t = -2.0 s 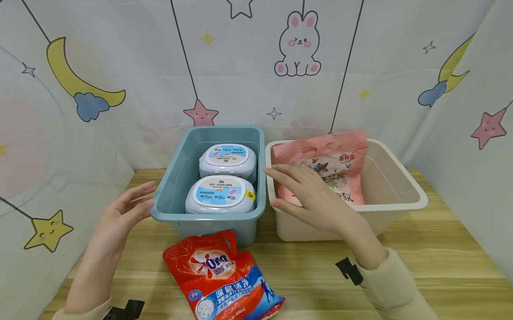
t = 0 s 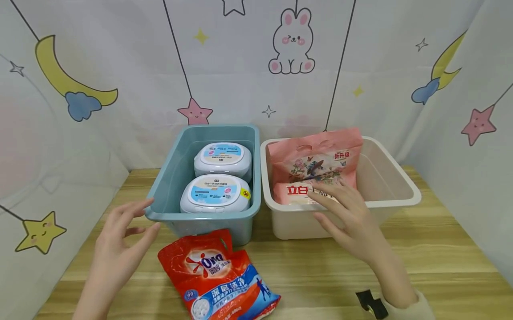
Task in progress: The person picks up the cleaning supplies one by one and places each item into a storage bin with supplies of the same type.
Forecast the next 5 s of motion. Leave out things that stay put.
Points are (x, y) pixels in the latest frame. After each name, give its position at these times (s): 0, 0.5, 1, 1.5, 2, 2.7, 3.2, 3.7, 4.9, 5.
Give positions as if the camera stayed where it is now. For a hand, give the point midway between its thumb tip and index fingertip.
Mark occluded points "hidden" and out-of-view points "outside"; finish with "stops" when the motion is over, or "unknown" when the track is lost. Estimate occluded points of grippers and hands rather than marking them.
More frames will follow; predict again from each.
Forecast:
left hand: (155, 212) (160, 216) (173, 225) (188, 233) (199, 240) (211, 252) (221, 262) (225, 269) (229, 283) (229, 283)
right hand: (306, 204) (316, 206) (329, 204) (337, 203) (345, 201) (356, 200) (361, 200) (365, 200) (373, 202) (372, 202)

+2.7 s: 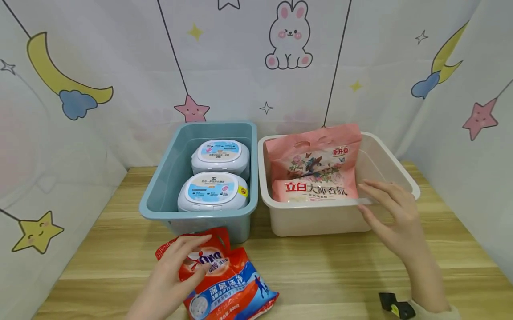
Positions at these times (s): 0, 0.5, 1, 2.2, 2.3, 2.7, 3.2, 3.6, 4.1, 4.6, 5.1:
left hand: (208, 250) (219, 260) (223, 268) (227, 281) (227, 282) (229, 287) (228, 298) (229, 299) (229, 300) (231, 300) (233, 304)
right hand: (354, 197) (359, 198) (363, 198) (371, 199) stops

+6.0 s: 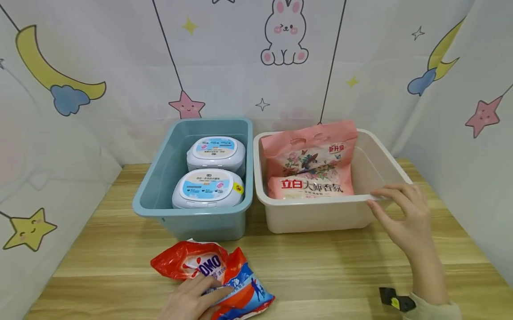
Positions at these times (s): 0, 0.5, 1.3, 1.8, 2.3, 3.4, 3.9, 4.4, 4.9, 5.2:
red and blue OMO detergent bag: (216, 281) (219, 281) (229, 280) (234, 277) (240, 276) (248, 272) (254, 271) (261, 264) (270, 259) (273, 257)
left hand: (228, 300) (234, 308) (243, 308) (246, 308) (251, 309) (259, 309) (265, 310) (271, 305) (278, 302) (280, 300)

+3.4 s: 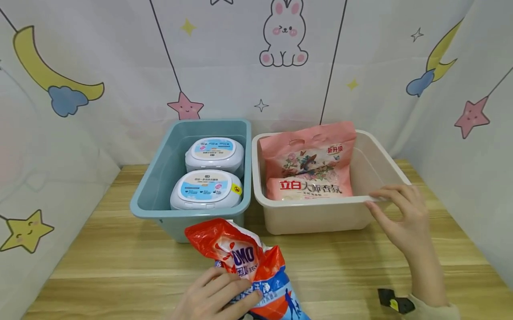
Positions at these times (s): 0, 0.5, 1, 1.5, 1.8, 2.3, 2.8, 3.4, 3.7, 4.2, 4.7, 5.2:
red and blue OMO detergent bag: (246, 274) (252, 273) (259, 267) (267, 261) (270, 259) (280, 250) (291, 239) (300, 218) (304, 211) (310, 196) (315, 185) (316, 179)
left hand: (256, 311) (263, 312) (269, 308) (276, 304) (278, 302) (286, 283) (296, 275) (305, 242) (307, 232) (313, 217) (319, 199) (321, 188)

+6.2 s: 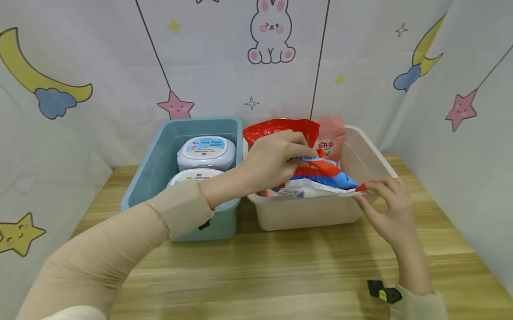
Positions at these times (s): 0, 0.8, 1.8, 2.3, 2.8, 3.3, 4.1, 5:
red and blue OMO detergent bag: (297, 160) (291, 160) (285, 168) (282, 172) stops
left hand: (304, 158) (300, 157) (295, 174) (294, 181) (290, 184) (288, 186) (288, 192) (294, 187)

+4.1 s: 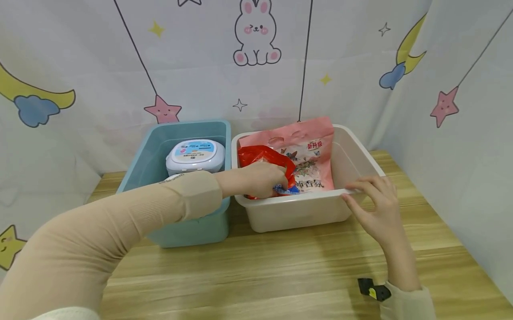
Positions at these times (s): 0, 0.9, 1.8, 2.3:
left hand: (277, 193) (283, 188) (275, 170) (266, 178)
right hand: (339, 191) (336, 189) (325, 178) (317, 175)

